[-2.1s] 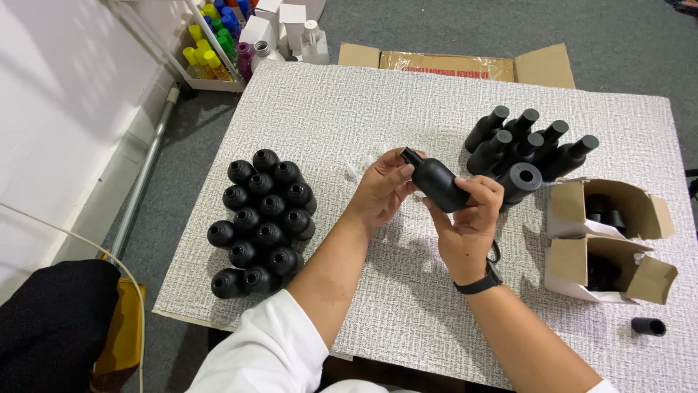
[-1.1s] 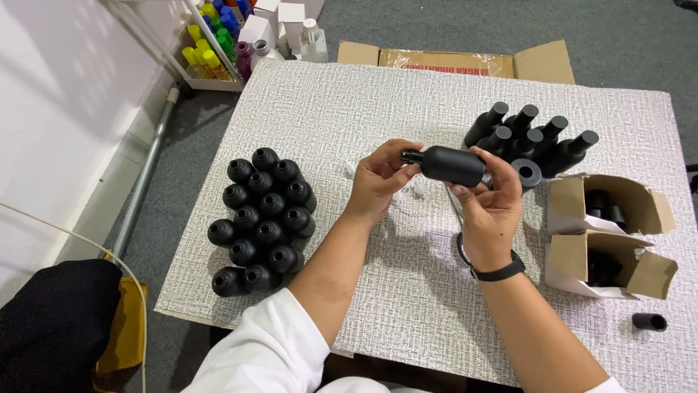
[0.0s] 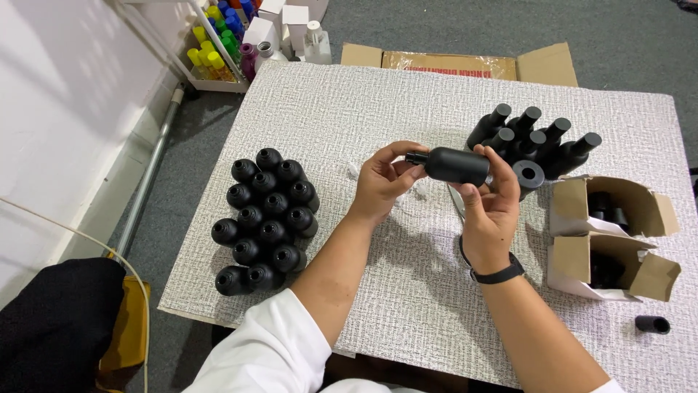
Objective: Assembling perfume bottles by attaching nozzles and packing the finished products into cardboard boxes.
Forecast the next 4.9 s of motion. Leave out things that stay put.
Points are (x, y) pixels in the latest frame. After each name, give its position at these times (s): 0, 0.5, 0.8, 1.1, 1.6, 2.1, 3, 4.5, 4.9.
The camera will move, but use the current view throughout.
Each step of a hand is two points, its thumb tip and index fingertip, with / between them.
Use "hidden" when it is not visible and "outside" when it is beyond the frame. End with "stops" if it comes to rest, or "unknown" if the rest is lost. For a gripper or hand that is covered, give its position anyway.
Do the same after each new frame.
black perfume bottle with spray nozzle: (455, 166) (455, 167) (455, 169) (456, 170) (452, 166) (452, 169) (453, 169) (430, 180) (434, 176)
left hand: (421, 168)/(420, 148) (422, 170)/(421, 149) (424, 172)/(422, 151) (423, 172)/(421, 153) (418, 171)/(415, 153) (424, 170)/(421, 150) (421, 168)/(420, 151) (409, 160)/(412, 144) (410, 157)/(411, 137)
right hand: (467, 183)/(490, 151) (467, 183)/(488, 153) (474, 183)/(489, 162) (473, 183)/(496, 159) (466, 184)/(484, 152) (468, 184)/(488, 149) (459, 187)/(485, 151) (462, 182)/(438, 164) (434, 194)/(445, 164)

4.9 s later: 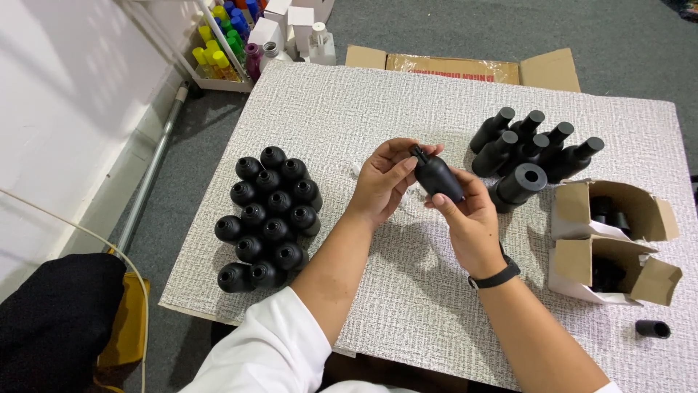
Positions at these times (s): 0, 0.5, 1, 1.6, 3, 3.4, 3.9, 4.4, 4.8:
black perfume bottle with spray nozzle: (437, 178) (449, 177) (453, 173) (451, 175) (448, 176) (443, 180) (442, 180) (439, 183) (435, 184)
left hand: (414, 159)/(416, 139) (413, 163)/(412, 144) (416, 161)/(416, 142) (411, 157)/(413, 144) (408, 159)/(409, 145) (404, 161)/(409, 147) (397, 164)/(407, 153) (396, 168)/(402, 157) (395, 168)/(398, 158)
right hand: (437, 196)/(448, 167) (440, 194)/(465, 159) (467, 183)/(474, 164) (444, 193)/(473, 160) (447, 194)/(471, 170) (440, 199)/(464, 176) (440, 200)/(467, 161) (439, 202)/(459, 170) (435, 205)/(459, 176)

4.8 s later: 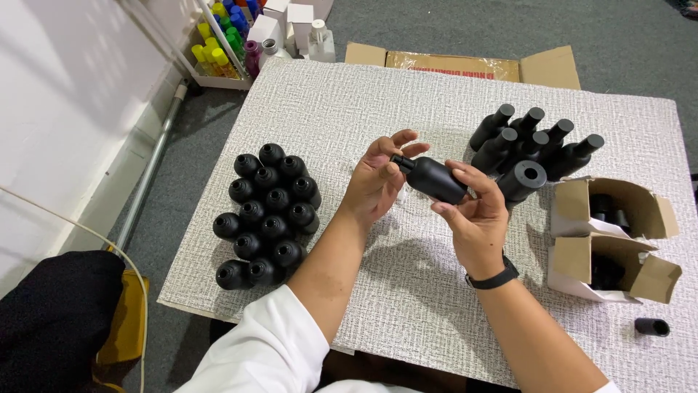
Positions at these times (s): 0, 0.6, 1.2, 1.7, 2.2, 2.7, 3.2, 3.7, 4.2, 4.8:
black perfume bottle with spray nozzle: (435, 180) (446, 175) (439, 176) (439, 178) (439, 177) (437, 179) (422, 192) (419, 193) (415, 195) (428, 191)
left hand: (394, 164)/(397, 153) (397, 159)/(410, 143) (393, 156)/(404, 145) (394, 160)/(402, 150) (395, 161)/(400, 151) (395, 159)/(402, 148) (394, 165)/(402, 156) (398, 157)/(409, 153) (406, 156)/(411, 156) (432, 180)/(443, 145)
right hand: (434, 201)/(459, 172) (456, 189)/(470, 169) (443, 197)/(463, 164) (441, 196)/(464, 169) (451, 193)/(466, 181) (439, 201)/(461, 192) (410, 216)/(438, 214) (406, 214)/(411, 215) (410, 214)/(396, 217) (425, 205)/(423, 198)

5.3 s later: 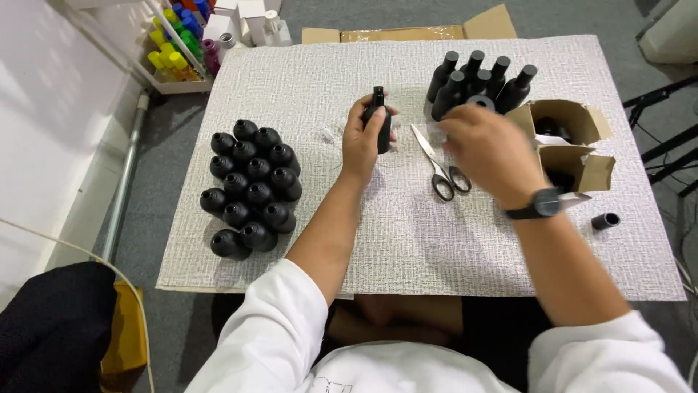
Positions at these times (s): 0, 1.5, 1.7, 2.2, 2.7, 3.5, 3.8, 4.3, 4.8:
black perfume bottle with spray nozzle: (377, 123) (399, 132) (384, 118) (365, 103) (365, 116) (363, 128) (364, 127) (368, 127) (378, 129)
black bottle cap: hidden (470, 90) (416, 95) (417, 99) (415, 103) (397, 120) (397, 121) (401, 121) (411, 113)
left hand: (380, 108)/(384, 96) (413, 143)/(401, 112) (396, 118)/(388, 104) (376, 103)/(361, 97) (377, 107)/(369, 105) (361, 103)/(362, 119) (360, 104)/(363, 119) (362, 104)/(367, 118) (386, 128)/(384, 129)
right hand: (447, 140)/(445, 128) (474, 103)/(470, 74) (423, 101)/(415, 78) (414, 110)/(421, 89) (414, 110)/(418, 93) (403, 121)/(398, 105) (403, 125)/(399, 111) (390, 133)/(397, 105) (414, 114)/(409, 104)

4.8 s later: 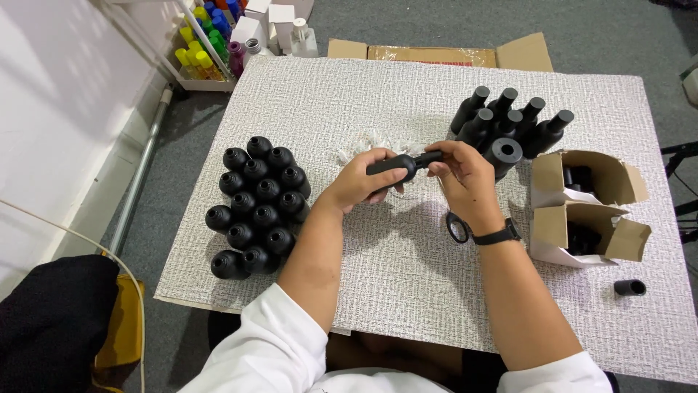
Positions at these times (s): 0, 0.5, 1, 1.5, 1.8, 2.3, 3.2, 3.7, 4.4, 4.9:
black perfume bottle with spray nozzle: (393, 170) (394, 170) (395, 168) (404, 180) (408, 179) (413, 179) (410, 151) (425, 165) (432, 169) (431, 159)
black bottle cap: (431, 158) (431, 161) (434, 159) (438, 180) hidden hidden (435, 127) (432, 129) (436, 140) (415, 134)
left hand: (402, 172)/(399, 170) (403, 167)/(399, 173) (406, 167)/(401, 170) (414, 175)/(412, 183) (420, 179)/(416, 177) (428, 191)/(423, 172) (418, 150)/(414, 134) (425, 216)/(421, 116) (438, 207)/(429, 127) (415, 166)/(409, 127)
right hand: (434, 160)/(429, 148) (430, 162)/(428, 150) (432, 162)/(430, 155) (448, 150)/(447, 188) (453, 148)/(441, 185) (448, 154)/(441, 185) (420, 161)/(421, 147) (428, 161)/(452, 121) (416, 170)/(436, 117) (408, 172)/(432, 143)

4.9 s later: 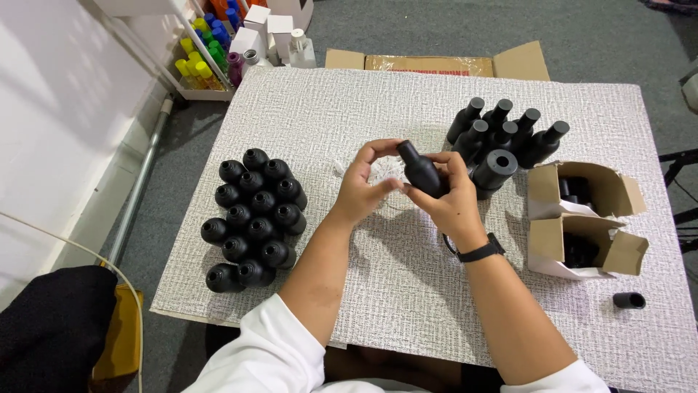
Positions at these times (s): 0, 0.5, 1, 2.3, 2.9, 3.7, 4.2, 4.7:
black perfume bottle with spray nozzle: (423, 176) (417, 166) (419, 160) (415, 159) (407, 158) (397, 172) (395, 166) (399, 166)
black bottle cap: (407, 151) (385, 154) (384, 152) (382, 150) (372, 150) (378, 142) (371, 140) (370, 146)
left hand: (406, 184)/(401, 144) (387, 157)/(375, 144) (386, 153)/(381, 140) (382, 153)/(383, 155) (377, 153)/(377, 147) (376, 146)/(388, 149) (370, 146)/(381, 142) (376, 150)/(383, 140)
right hand: (401, 188)/(425, 158) (412, 179)/(427, 154) (434, 164)/(435, 140) (429, 171)/(436, 146) (433, 166)/(430, 152) (398, 194)/(412, 169) (396, 195)/(412, 160) (413, 179)/(416, 159)

